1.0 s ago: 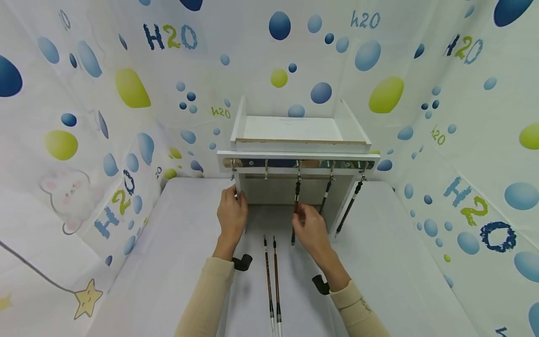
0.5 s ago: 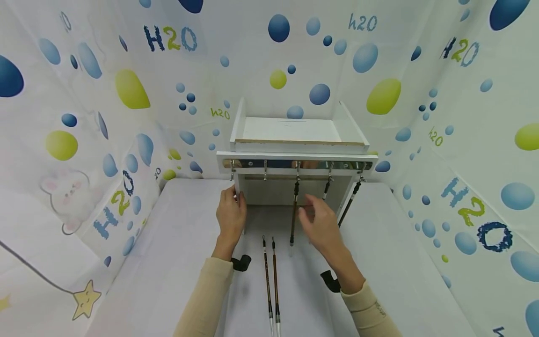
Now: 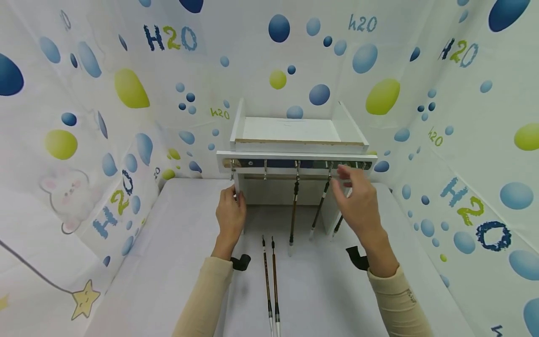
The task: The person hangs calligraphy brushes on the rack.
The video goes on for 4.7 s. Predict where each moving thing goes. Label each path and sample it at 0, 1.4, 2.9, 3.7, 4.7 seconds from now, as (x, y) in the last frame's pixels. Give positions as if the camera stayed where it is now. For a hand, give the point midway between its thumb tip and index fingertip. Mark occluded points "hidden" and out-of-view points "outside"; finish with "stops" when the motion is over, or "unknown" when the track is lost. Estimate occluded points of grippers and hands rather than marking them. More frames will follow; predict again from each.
left hand: (233, 189) (232, 190) (253, 243) (260, 259) (260, 259)
right hand: (329, 175) (362, 159) stops

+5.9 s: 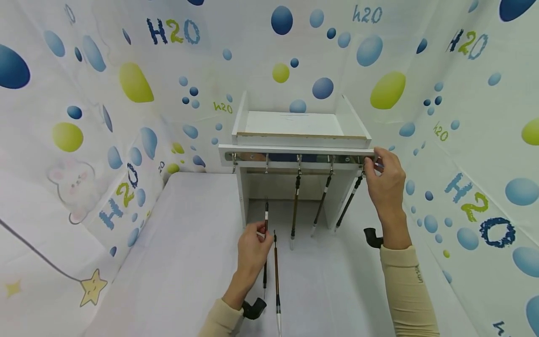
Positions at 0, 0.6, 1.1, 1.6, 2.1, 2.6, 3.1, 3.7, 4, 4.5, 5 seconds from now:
slender brown calligraphy brush: (265, 250) (266, 227) (264, 221) (262, 220) (262, 214) (265, 204) stops
left hand: (261, 230) (262, 214) (260, 206) (258, 203) (258, 200) (259, 196) (259, 194) (256, 197) (261, 214) (271, 244) (271, 249)

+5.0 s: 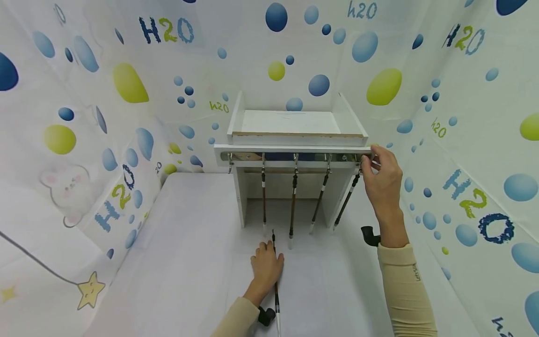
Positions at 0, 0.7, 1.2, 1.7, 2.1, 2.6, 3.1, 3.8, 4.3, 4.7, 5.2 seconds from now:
long brown calligraphy brush: (276, 283) (275, 281) (272, 272) (268, 258) (260, 246) (247, 226) (239, 223) (237, 221) (236, 219) (236, 211) (236, 203)
left hand: (270, 248) (268, 251) (269, 241) (266, 228) (258, 216) (239, 204) (229, 199) (227, 197) (228, 196) (229, 195) (228, 191)

